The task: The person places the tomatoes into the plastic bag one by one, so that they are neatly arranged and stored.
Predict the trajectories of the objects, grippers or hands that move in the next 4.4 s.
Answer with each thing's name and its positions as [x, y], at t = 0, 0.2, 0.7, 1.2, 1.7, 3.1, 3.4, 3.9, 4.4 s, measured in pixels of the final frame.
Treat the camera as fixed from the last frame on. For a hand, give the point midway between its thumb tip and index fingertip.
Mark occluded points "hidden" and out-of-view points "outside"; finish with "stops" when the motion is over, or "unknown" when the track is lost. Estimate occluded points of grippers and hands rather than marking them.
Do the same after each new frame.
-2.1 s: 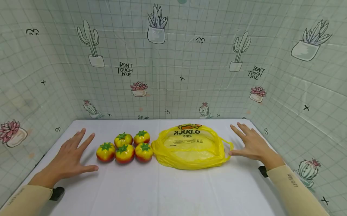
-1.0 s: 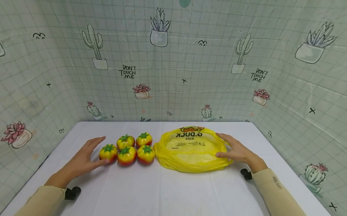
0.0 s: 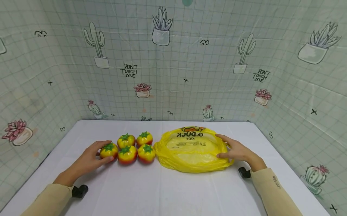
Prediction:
yellow-red tomato: [109, 152] [109, 153] [109, 153] [108, 151] [111, 146] [145, 139] [154, 142] [171, 144] [184, 142]
left hand: [115, 148] [115, 149] [114, 149] [115, 148] [118, 144] [152, 138] [161, 141] [177, 142] [189, 140]

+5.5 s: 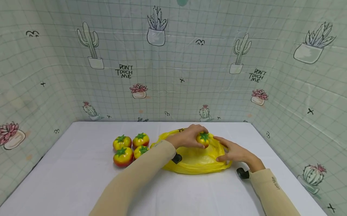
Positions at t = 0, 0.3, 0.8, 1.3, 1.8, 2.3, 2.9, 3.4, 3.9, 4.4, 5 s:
left hand: [207, 140] [207, 141] [207, 141] [207, 141] [205, 139] [196, 145] [182, 153] [162, 155] [151, 153] [137, 150] [130, 151]

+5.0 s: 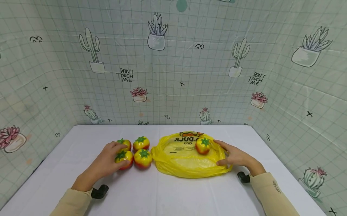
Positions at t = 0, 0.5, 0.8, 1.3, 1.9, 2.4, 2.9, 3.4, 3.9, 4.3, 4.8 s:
yellow-red tomato: [124, 160] [124, 160] [124, 160] [123, 159] [122, 158] [121, 156] [121, 153] [124, 152] [130, 153] [134, 151] [140, 148]
left hand: [131, 153] [131, 156] [131, 156] [130, 156] [129, 155] [128, 154] [128, 151] [132, 150] [137, 150] [141, 150] [148, 146]

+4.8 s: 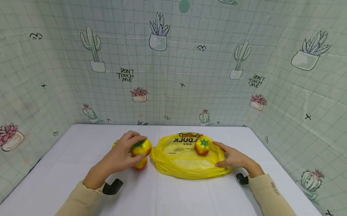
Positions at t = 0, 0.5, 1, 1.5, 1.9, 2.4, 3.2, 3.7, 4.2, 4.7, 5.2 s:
yellow-red tomato: [141, 148] [152, 147] [164, 147] [177, 148] [181, 147] [184, 146] [188, 145] stops
left hand: [148, 147] [159, 146] [170, 146] [182, 147] [186, 146] [189, 145] [194, 144] [195, 144] [194, 144] [192, 148] [185, 153]

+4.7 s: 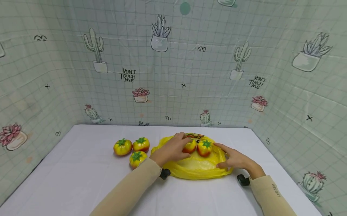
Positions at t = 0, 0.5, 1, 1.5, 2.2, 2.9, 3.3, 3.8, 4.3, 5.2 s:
left hand: [193, 148] [185, 153] [175, 156] [164, 153] [149, 143] [139, 142] [135, 143] [131, 144] stops

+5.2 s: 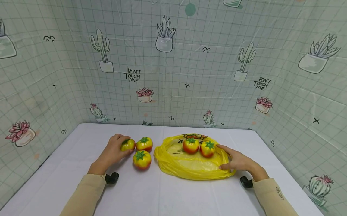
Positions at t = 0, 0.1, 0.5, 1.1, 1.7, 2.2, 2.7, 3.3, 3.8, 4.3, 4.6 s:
yellow-red tomato: [127, 146] [127, 146] [128, 145] [128, 143] [131, 140] [135, 140] [141, 142] [146, 142] [150, 144] [154, 145] [160, 144]

